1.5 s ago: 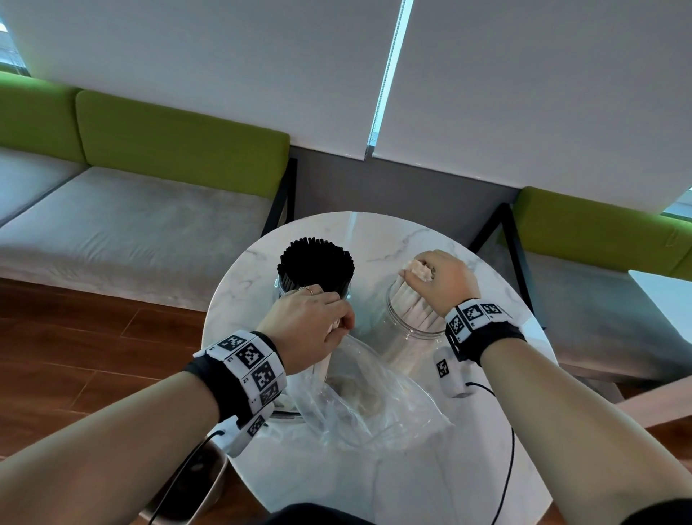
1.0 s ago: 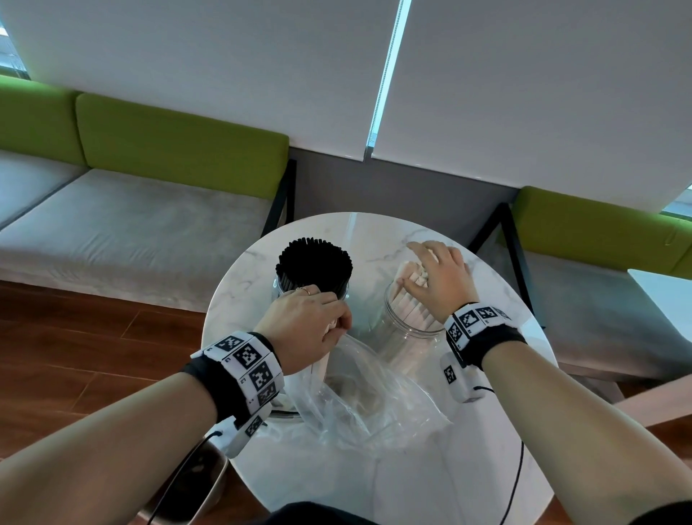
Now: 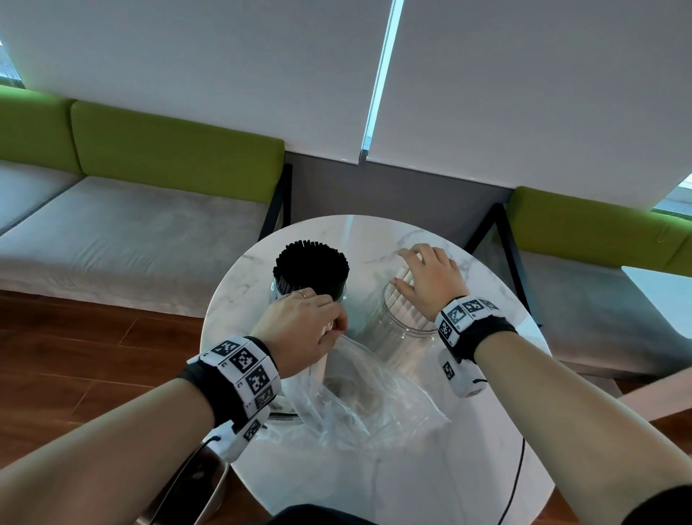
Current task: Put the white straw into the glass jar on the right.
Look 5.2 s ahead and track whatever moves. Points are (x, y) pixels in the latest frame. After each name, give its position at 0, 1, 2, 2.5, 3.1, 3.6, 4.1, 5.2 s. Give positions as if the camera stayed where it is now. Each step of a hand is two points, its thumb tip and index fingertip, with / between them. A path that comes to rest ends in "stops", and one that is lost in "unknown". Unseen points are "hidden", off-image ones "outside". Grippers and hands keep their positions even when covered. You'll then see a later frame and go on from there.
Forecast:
clear plastic packaging bag: (362, 401) (311, 407) (322, 405) (357, 400) (354, 399) (356, 397) stops
bundle of white straws: (318, 360) (302, 345) (303, 348) (309, 345) stops
handful of white straws: hidden (335, 347) (356, 342) (458, 259) hidden hidden hidden hidden
left hand: (340, 328)/(342, 328) (324, 346)/(317, 311) (318, 323)/(318, 315) (325, 319)/(326, 312) stops
right hand: (394, 277)/(401, 252) (306, 353)/(316, 318) (353, 306)/(359, 308) (483, 208)/(495, 207) (397, 292)/(396, 268) (400, 306)/(443, 260) (387, 285)/(415, 252) (400, 274)/(395, 277)

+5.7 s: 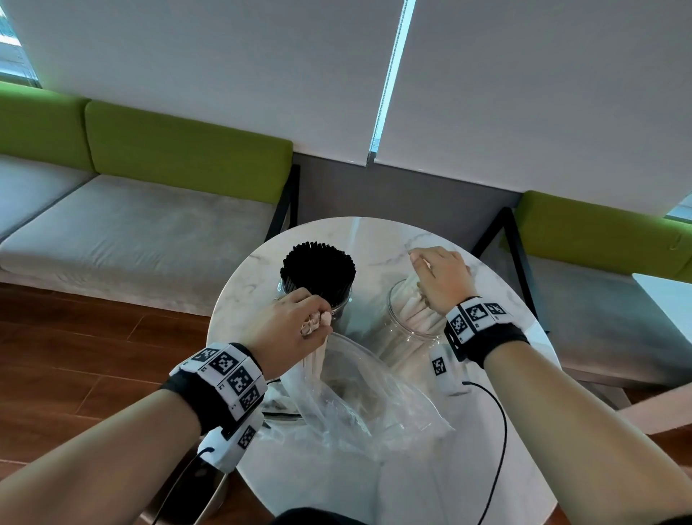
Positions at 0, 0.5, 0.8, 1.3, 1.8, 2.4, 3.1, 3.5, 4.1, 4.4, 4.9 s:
clear plastic packaging bag: (364, 401) (367, 402) (366, 398) (364, 397) (325, 410) (321, 411) (356, 398) (365, 404) (365, 402) (363, 401) (355, 400)
handful of white straws: hidden hidden hidden hidden (343, 338) (340, 342) (441, 298) (453, 273) (430, 304) (431, 304) (433, 298)
left hand: (330, 321)/(330, 312) (332, 321)/(332, 312) (330, 319)/(330, 308) (330, 316)/(329, 308) (336, 349)/(334, 303) (320, 345)/(323, 320) (337, 334)/(340, 324) (335, 335)/(339, 321) (332, 330)/(336, 316) stops
right hand: (416, 256)/(408, 254) (393, 302)/(403, 260) (395, 276)/(404, 268) (422, 273)/(437, 241) (314, 361)/(325, 323) (310, 356)/(314, 343) (453, 254)/(451, 262) (458, 232)/(463, 235) (471, 280)/(492, 253) (406, 320)/(462, 288) (420, 290)/(452, 270)

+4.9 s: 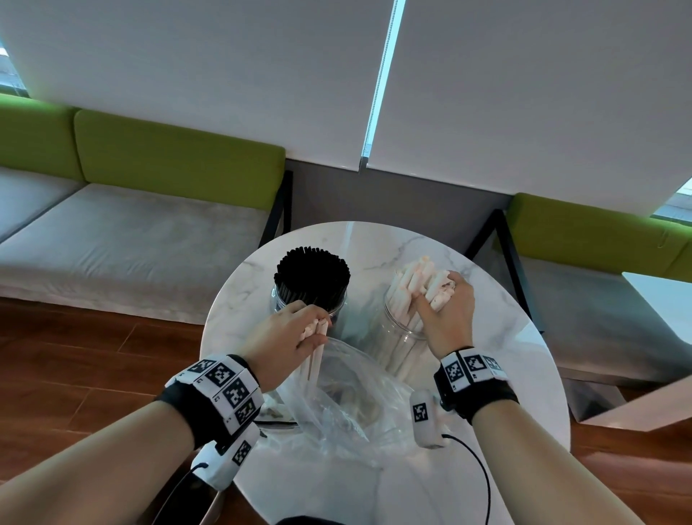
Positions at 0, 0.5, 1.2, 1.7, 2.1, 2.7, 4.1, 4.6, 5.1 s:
right hand: (415, 293)/(446, 272) (410, 306)/(435, 265) (383, 301)/(399, 251) (399, 273)/(403, 269) (405, 264)/(397, 258) (403, 296)/(404, 265) (404, 310)/(403, 275) (396, 274)/(406, 264) (395, 271)/(397, 257)

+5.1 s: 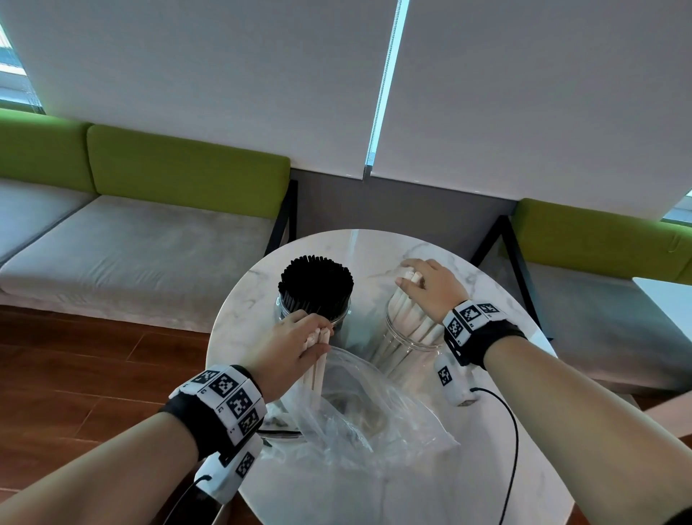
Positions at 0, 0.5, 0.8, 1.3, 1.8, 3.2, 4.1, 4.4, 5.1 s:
clear plastic packaging bag: (364, 413) (365, 416) (364, 416) (329, 415) (318, 416) (350, 412) (403, 430) stops
bundle of white straws: (317, 365) (316, 366) (317, 366) (312, 356) (311, 354) (497, 296) (437, 292) (433, 291) (423, 283)
left hand: (329, 339)/(332, 325) (329, 341)/(332, 326) (330, 343)/(332, 327) (325, 346)/(322, 307) (301, 354)/(300, 315) (326, 356)/(325, 327) (439, 344)/(403, 293) (431, 328)/(414, 288) (451, 291)/(412, 266)
right hand: (398, 279)/(400, 264) (398, 283)/(406, 250) (391, 286)/(399, 263) (336, 365)/(346, 323) (288, 373)/(301, 339) (464, 278)/(466, 284) (427, 304)/(454, 266) (415, 338)/(431, 297) (406, 323)/(454, 263)

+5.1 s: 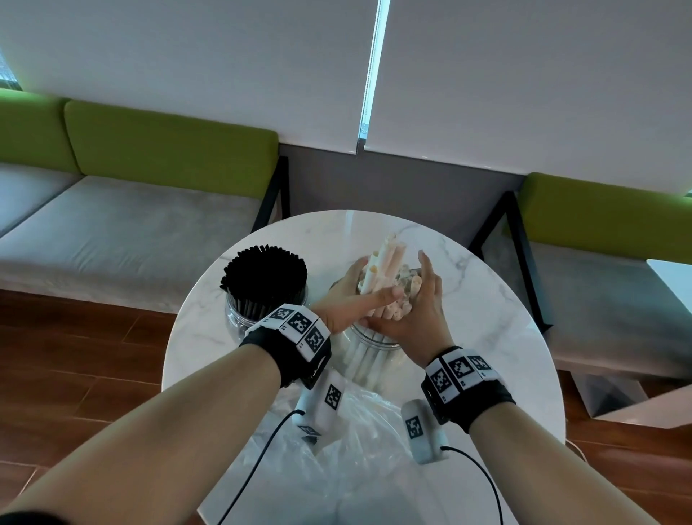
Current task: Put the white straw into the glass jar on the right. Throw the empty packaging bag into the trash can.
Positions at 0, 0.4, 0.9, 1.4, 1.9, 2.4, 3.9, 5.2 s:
clear plastic packaging bag: (344, 452) (344, 452) (344, 452) (344, 452) (344, 452) (344, 452) (350, 425) (387, 398)
left hand: (407, 290)/(376, 256) (391, 283)/(385, 251) (383, 274)/(375, 254) (373, 295)/(362, 258) (356, 311)/(367, 297) (293, 328)/(295, 328) (293, 350)/(287, 353) (314, 359)/(337, 374)
right hand: (365, 322)/(423, 254) (367, 320)/(398, 260) (369, 305)/(416, 242) (375, 313)/(385, 272) (367, 322)/(370, 278) (374, 322)/(369, 283) (448, 398)/(459, 382) (434, 309)/(422, 286)

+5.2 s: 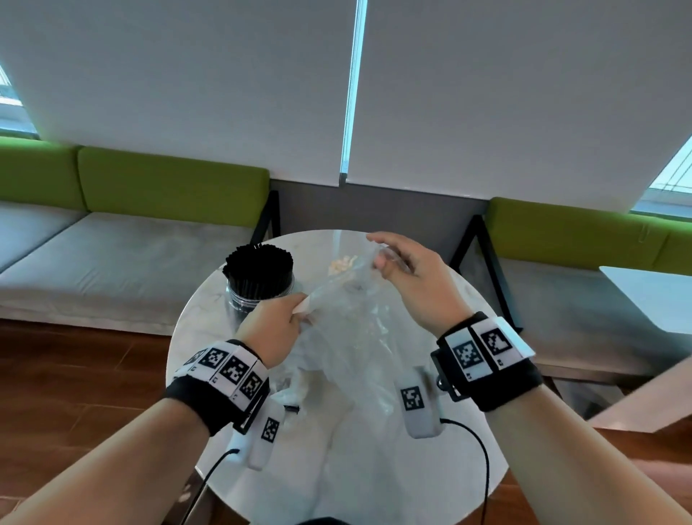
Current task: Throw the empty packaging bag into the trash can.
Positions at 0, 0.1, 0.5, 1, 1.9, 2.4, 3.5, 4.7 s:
clear plastic packaging bag: (351, 330) (350, 331) (359, 325) (362, 273) (373, 281) (366, 290) (328, 273) (340, 344)
left hand: (298, 317)/(315, 322) (296, 311)/(310, 320) (284, 301)/(292, 310) (286, 276)/(287, 296) (270, 255)/(269, 249) (249, 227)/(231, 224) (259, 329)/(250, 333) (215, 283)/(236, 293)
right hand: (378, 256)/(367, 237) (379, 257)/(362, 236) (406, 240)/(411, 234) (394, 277)/(424, 228) (460, 282)/(448, 293) (449, 292)/(443, 303) (401, 354)/(406, 337) (438, 277)/(425, 280)

